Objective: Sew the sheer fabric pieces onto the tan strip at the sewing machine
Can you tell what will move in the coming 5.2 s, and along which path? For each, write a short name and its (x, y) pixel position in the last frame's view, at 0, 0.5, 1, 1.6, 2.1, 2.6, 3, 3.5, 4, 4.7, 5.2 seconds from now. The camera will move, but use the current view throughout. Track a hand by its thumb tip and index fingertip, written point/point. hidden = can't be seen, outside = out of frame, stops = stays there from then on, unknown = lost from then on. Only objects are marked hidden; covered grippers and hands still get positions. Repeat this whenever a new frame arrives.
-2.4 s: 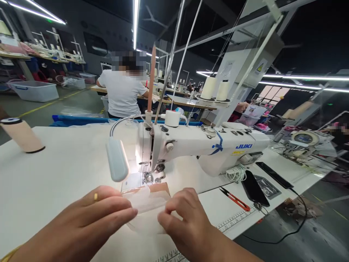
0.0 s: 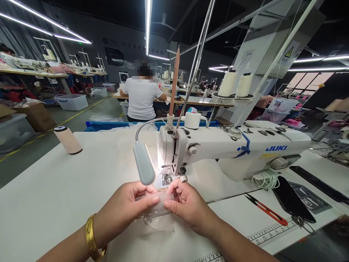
sheer white fabric piece: (160, 209) (161, 207) (161, 205) (152, 213) (156, 205) (162, 200) (162, 199) (161, 198) (161, 195) stops
right hand: (162, 204)/(167, 198) (164, 196)/(169, 198) (166, 192)/(170, 197) (166, 222)/(171, 228) (174, 202)/(164, 205) (179, 203)/(171, 209) (178, 204)/(167, 204) (176, 203)/(165, 201) (173, 198)/(165, 198) (175, 200)/(165, 200) (176, 198)/(165, 196)

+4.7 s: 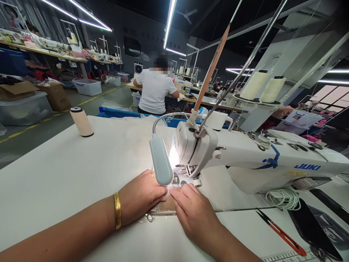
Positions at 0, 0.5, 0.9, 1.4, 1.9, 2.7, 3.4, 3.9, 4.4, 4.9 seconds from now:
sheer white fabric piece: (168, 192) (168, 190) (168, 188) (169, 188) (170, 186) (172, 182) (161, 173) (158, 172) hidden hidden
left hand: (167, 191)/(167, 198) (164, 188)/(165, 197) (164, 185)/(162, 197) (165, 187)/(165, 200) (165, 188)/(167, 198) (167, 181)/(167, 191) (160, 177)/(159, 173) (152, 167)/(159, 168) (179, 212)/(182, 218) (188, 217)/(185, 226)
right hand: (181, 200)/(170, 198) (182, 198)/(171, 195) (181, 201)/(167, 196) (183, 199)/(170, 197) (187, 196)/(174, 192) (189, 189)/(190, 202) (193, 191)/(193, 198) (209, 187)/(207, 192) (223, 188)/(219, 187) (225, 184)/(224, 191)

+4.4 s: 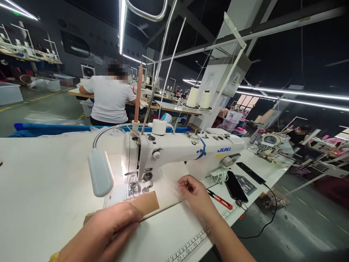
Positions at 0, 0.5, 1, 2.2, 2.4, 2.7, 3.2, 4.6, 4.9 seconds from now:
sheer white fabric piece: (168, 194) (168, 192) (138, 216) (116, 241) (115, 231) (118, 226) (119, 222) (109, 248) (104, 238)
left hand: (136, 224)/(141, 229) (145, 225)/(144, 237) unknown
right hand: (179, 186)/(177, 185) (181, 182)/(181, 187) (166, 205)/(162, 214) (123, 237)/(121, 242) (113, 234)/(125, 230) (120, 222)/(128, 223) (124, 217)/(134, 220) (121, 237)/(126, 254) (117, 244)/(129, 259)

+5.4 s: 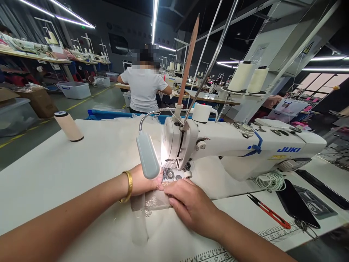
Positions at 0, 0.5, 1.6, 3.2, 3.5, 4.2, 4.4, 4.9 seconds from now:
sheer white fabric piece: (154, 198) (160, 195) (161, 193) (162, 189) (164, 187) stops
left hand: (163, 187)/(156, 185) (158, 184)/(152, 193) (162, 188)/(160, 181) (159, 186)/(163, 195) (160, 186)/(161, 196) (164, 186)/(164, 192) (163, 187)/(164, 194) (159, 188)/(163, 196)
right hand: (174, 198)/(166, 200) (176, 199)/(164, 202) (176, 197)/(163, 197) (173, 195)/(165, 196) (175, 193)/(164, 192) (177, 200)/(163, 198) (177, 201)/(163, 198) (177, 198)/(164, 195)

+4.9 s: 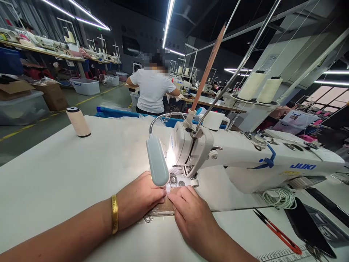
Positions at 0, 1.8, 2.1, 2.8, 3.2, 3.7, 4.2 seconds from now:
sheer white fabric piece: hidden (212, 182) (216, 179) (183, 206) (171, 214) (175, 224) (157, 222)
right hand: (180, 205)/(166, 200) (217, 191)/(217, 194) (223, 187)/(222, 194) (209, 207)/(203, 210) (184, 226)/(172, 207) (193, 232)/(186, 238) (176, 233)/(164, 215)

